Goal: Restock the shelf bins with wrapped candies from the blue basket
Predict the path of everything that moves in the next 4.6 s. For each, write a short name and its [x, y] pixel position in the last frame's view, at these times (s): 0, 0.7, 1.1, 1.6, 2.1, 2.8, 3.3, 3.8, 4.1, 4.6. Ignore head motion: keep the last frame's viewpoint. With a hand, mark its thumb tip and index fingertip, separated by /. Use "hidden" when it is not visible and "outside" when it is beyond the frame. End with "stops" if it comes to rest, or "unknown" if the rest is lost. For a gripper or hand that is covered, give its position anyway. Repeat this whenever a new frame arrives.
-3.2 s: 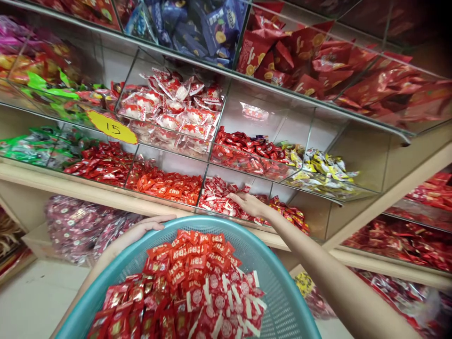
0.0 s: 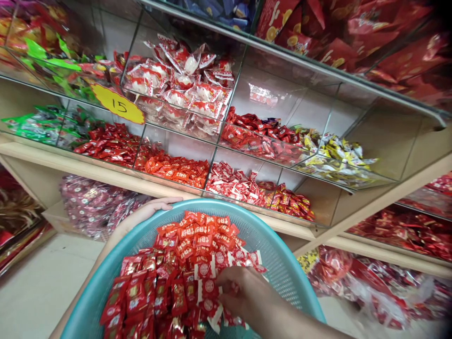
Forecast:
blue plastic basket of candies: [194, 278] [195, 278] [196, 278] [195, 276] [195, 276] [196, 277] [192, 278] [191, 275] [194, 274] [198, 269]
handful of red-and-white wrapped candies: [218, 294] [212, 293] [210, 293] [206, 288] [239, 186] hidden hidden hidden hidden hidden
small red wrapped candy: hidden hidden hidden hidden hidden hidden hidden [231, 267] [240, 248] [223, 180]
right hand: [229, 298]/[217, 292] [209, 296]/[211, 292] [207, 297]/[210, 296] [199, 291]/[204, 292] [234, 185]/[232, 186] [243, 199]/[240, 205] [223, 273]/[226, 277] [226, 276]/[229, 283] [229, 250]/[236, 260] [217, 184]/[221, 179]

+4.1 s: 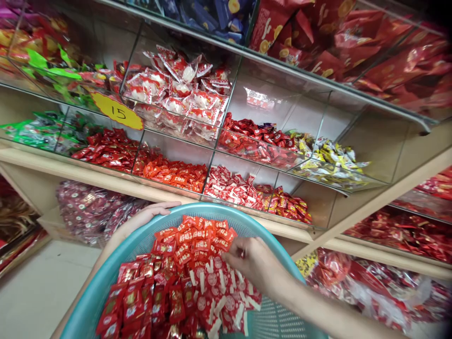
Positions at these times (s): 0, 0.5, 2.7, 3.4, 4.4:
small red wrapped candy: [239, 252] [221, 183] hidden hidden hidden
pinch of red-and-white wrapped candies: hidden hidden [248, 280] [251, 276] [240, 183]
right hand: [227, 254]/[234, 264] [215, 188]/[219, 183] [243, 285]/[247, 296] [248, 281]/[246, 287] [242, 194]/[231, 182]

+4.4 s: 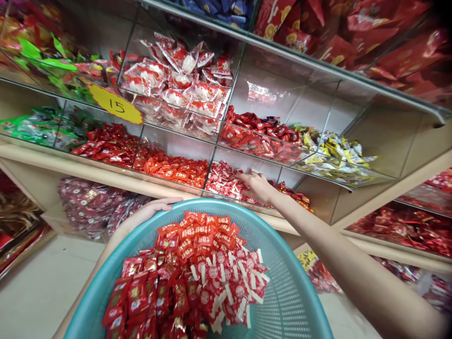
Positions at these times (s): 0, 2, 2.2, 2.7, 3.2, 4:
right hand: [244, 190]/[233, 177] [245, 189]/[241, 187] [241, 192]/[240, 190] [248, 202]/[245, 189] [242, 275]/[223, 259] [232, 223]/[229, 212]

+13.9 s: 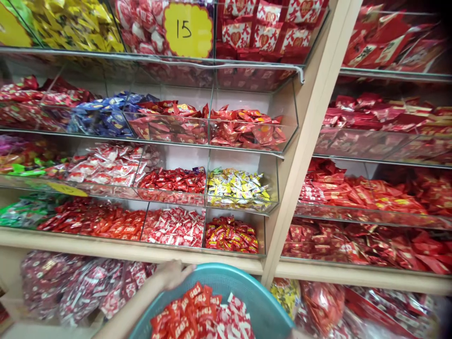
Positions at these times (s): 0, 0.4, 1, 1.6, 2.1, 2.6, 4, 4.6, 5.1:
blue plastic basket of candies: [212, 309] [218, 310] [220, 334] outside outside [221, 334] [213, 320] [213, 322] [216, 324]
left hand: [197, 266]/[185, 281] [206, 267]/[194, 276] [206, 268]/[195, 278] [208, 267]/[197, 276] [209, 267]/[197, 278] [208, 268]/[196, 278] [211, 265]/[196, 278] [215, 266]/[203, 275] [215, 266]/[204, 275]

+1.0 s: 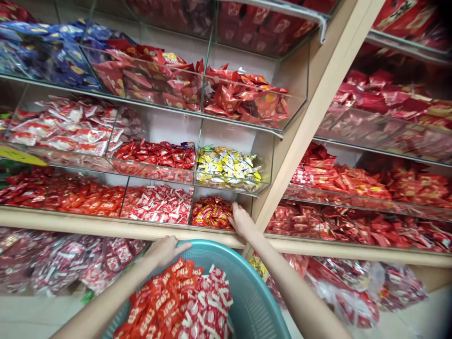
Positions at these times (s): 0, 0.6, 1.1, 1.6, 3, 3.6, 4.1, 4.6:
blue plastic basket of candies: [201, 299] [199, 305] [199, 308] [202, 300] [195, 289] [195, 291] [198, 292] [202, 291]
left hand: [190, 244]/[178, 253] [192, 244]/[181, 251] [193, 244]/[180, 253] [193, 244]/[180, 253] [195, 242]/[180, 253] [199, 243]/[187, 251] stops
right hand: [233, 215]/[231, 208] [235, 215]/[232, 210] outside/[231, 338] unknown

